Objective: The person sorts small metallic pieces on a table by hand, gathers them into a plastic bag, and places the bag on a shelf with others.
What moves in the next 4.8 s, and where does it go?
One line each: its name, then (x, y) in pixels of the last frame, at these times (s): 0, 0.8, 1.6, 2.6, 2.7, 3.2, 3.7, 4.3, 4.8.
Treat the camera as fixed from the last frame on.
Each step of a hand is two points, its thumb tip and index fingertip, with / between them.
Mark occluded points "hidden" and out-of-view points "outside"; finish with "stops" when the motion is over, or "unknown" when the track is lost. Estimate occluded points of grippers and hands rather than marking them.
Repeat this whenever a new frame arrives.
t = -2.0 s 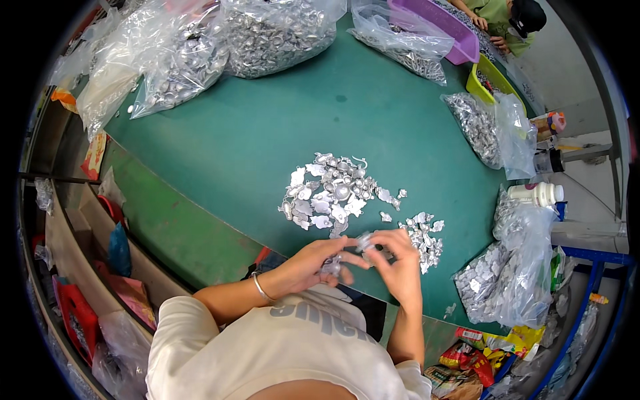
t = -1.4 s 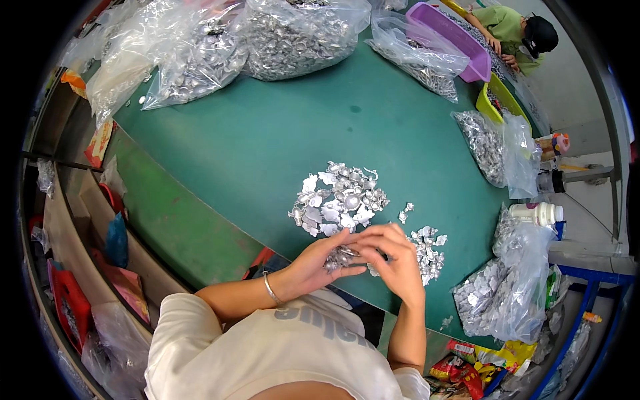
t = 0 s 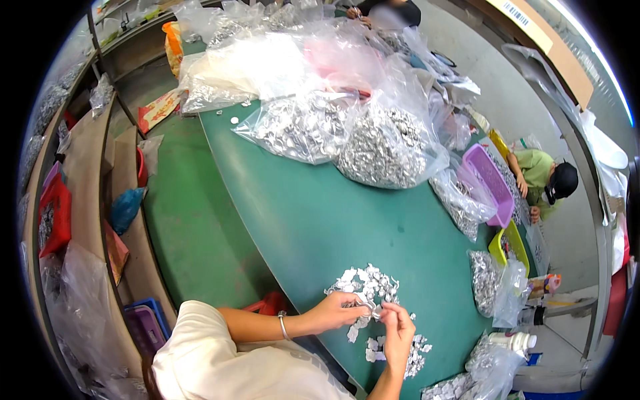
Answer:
handful of small silver metal pieces: (360, 306) (323, 166) hidden hidden hidden hidden hidden hidden hidden
handful of small silver metal pieces: hidden hidden (368, 269) (325, 312) (324, 310) (330, 327) (339, 337) (343, 342) (331, 351)
left hand: (367, 309)/(367, 312) (345, 170)/(348, 163) (368, 274)/(371, 260) (336, 318)/(336, 311) (335, 315)/(336, 310) (349, 314)/(355, 321) (360, 320)/(369, 331) (361, 323)/(369, 343) (351, 342)/(355, 351)
right hand: (387, 311)/(384, 306) (407, 325)/(410, 320) (409, 308)/(402, 309) (379, 328)/(379, 331) (382, 326)/(386, 325) (377, 329)/(385, 317) (404, 351)/(409, 345) (387, 354)/(400, 346) (395, 359)/(406, 356)

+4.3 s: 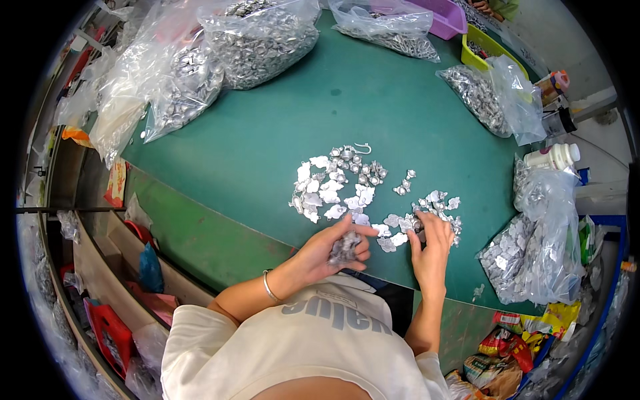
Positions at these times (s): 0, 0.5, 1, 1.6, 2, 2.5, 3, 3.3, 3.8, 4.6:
handful of small silver metal pieces: (344, 248) (337, 264) (339, 273) (343, 274) (344, 277) (342, 280) (319, 260) (283, 215) (304, 201) (352, 225)
left hand: (348, 216)/(374, 233) (354, 243)/(365, 250) (360, 254)/(373, 254) (364, 257)/(373, 254) (364, 259)/(373, 256) (360, 259)/(374, 253) (324, 233)/(335, 242) (298, 215)/(295, 198) (306, 210)/(303, 198) (365, 219)/(371, 203)
right hand: (411, 233)/(420, 217) (425, 234)/(434, 225) (419, 236)/(423, 218) (419, 236)/(425, 221) (418, 232)/(426, 223) (430, 221)/(436, 219) (329, 193)/(315, 184) (327, 182)/(325, 174) (359, 198)/(350, 186) (374, 216)/(375, 200)

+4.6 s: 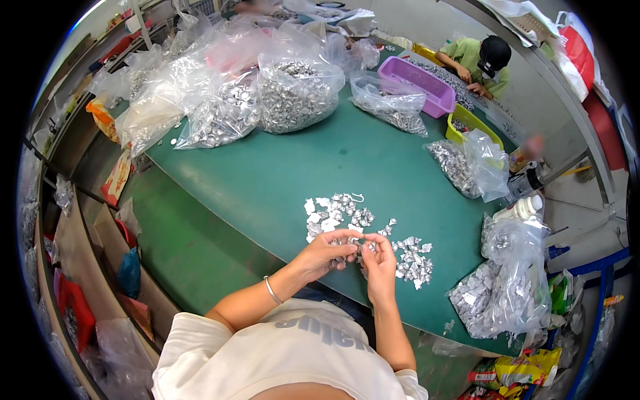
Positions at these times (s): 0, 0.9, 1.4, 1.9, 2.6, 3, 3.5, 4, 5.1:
handful of small silver metal pieces: (342, 252) (377, 241) (386, 198) (339, 157) (492, 148) hidden hidden hidden hidden
left hand: (353, 247)/(359, 238) (381, 220)/(392, 223) (386, 173)/(395, 175) (340, 136)/(348, 139) (498, 134)/(498, 143) (493, 167)/(496, 162) (372, 274)/(382, 256) (398, 272)/(415, 255) (394, 277)/(405, 270)
right hand: (361, 246)/(363, 235) (413, 249)/(413, 243) (420, 241)/(419, 236) (417, 243)/(415, 239) (435, 243)/(434, 239) (451, 247)/(452, 243) (414, 253)/(423, 248) (423, 279)/(431, 266) (445, 287)/(445, 281)

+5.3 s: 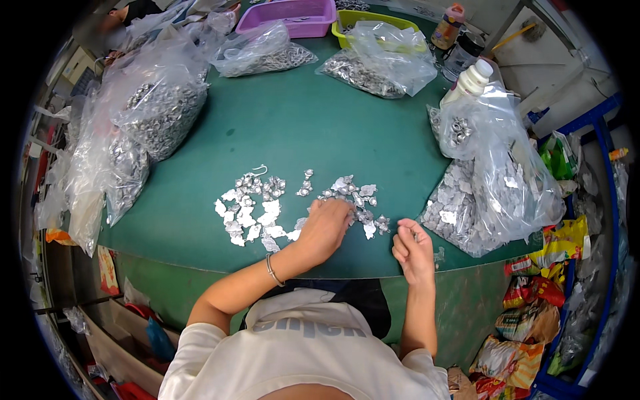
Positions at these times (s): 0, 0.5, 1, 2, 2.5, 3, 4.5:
handful of small silver metal pieces: (411, 234) hidden hidden (352, 234) (377, 235) (415, 83) hidden
left hand: (346, 222)/(353, 211) (346, 226)/(355, 215) (343, 202)/(346, 198) (339, 237)/(353, 209) (310, 230)/(318, 218) (273, 230)/(282, 224) (315, 241)/(325, 225)
right hand: (399, 228)/(399, 223) (371, 235)/(384, 222) (385, 222)/(386, 218) (377, 230)/(359, 217) (384, 214)/(371, 212) (436, 78)/(412, 66) (363, 201)/(366, 191)

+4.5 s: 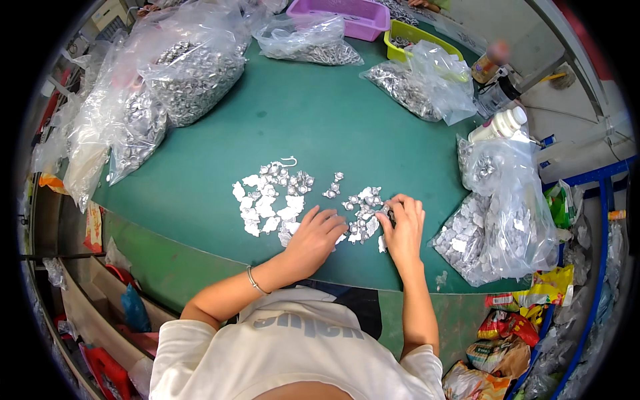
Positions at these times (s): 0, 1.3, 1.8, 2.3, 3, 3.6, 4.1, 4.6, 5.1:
few small silver metal pieces: hidden hidden (393, 230) (405, 234) (423, 237) (415, 225) (373, 209) (483, 93) hidden
handful of small silver metal pieces: hidden hidden hidden hidden hidden (358, 222) (321, 218) hidden hidden
left hand: (331, 244)/(344, 230) (328, 250)/(340, 233) (303, 238)/(321, 223) (343, 238)/(357, 226) (343, 225)/(354, 218) (363, 239)/(362, 230) (330, 205)/(332, 213) (349, 222)/(358, 227) (350, 215)/(354, 196)
right hand: (385, 214)/(390, 205) (412, 192)/(414, 194) (425, 172)/(427, 155) (404, 239)/(406, 228) (426, 225)/(415, 229) (424, 212)/(414, 209) (370, 213)/(372, 203) (479, 92)/(472, 92) (380, 209)/(386, 198)

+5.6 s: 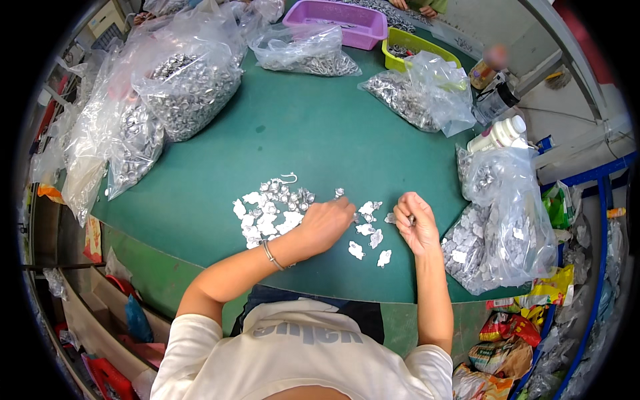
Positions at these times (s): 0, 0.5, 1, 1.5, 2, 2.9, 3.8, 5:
handful of small silver metal pieces: hidden hidden (326, 209) (329, 215) (326, 237) (322, 277) (314, 271) (301, 251)
handful of small silver metal pieces: (410, 219) (408, 216) (389, 219) (382, 202) (369, 206) hidden hidden hidden
left hand: (350, 221)/(348, 212) (351, 220)/(352, 209) (329, 194)/(339, 195) (338, 220)/(336, 216) (322, 225)/(331, 230) (326, 257)/(347, 257) (316, 250)/(332, 247) (300, 228)/(312, 225)
right hand: (405, 199)/(398, 195) (413, 200)/(401, 199) (373, 215)/(376, 213) (365, 199)/(363, 191) (371, 186)/(361, 185) (338, 235)/(336, 219) (339, 219)/(338, 209) (315, 242)/(308, 233)

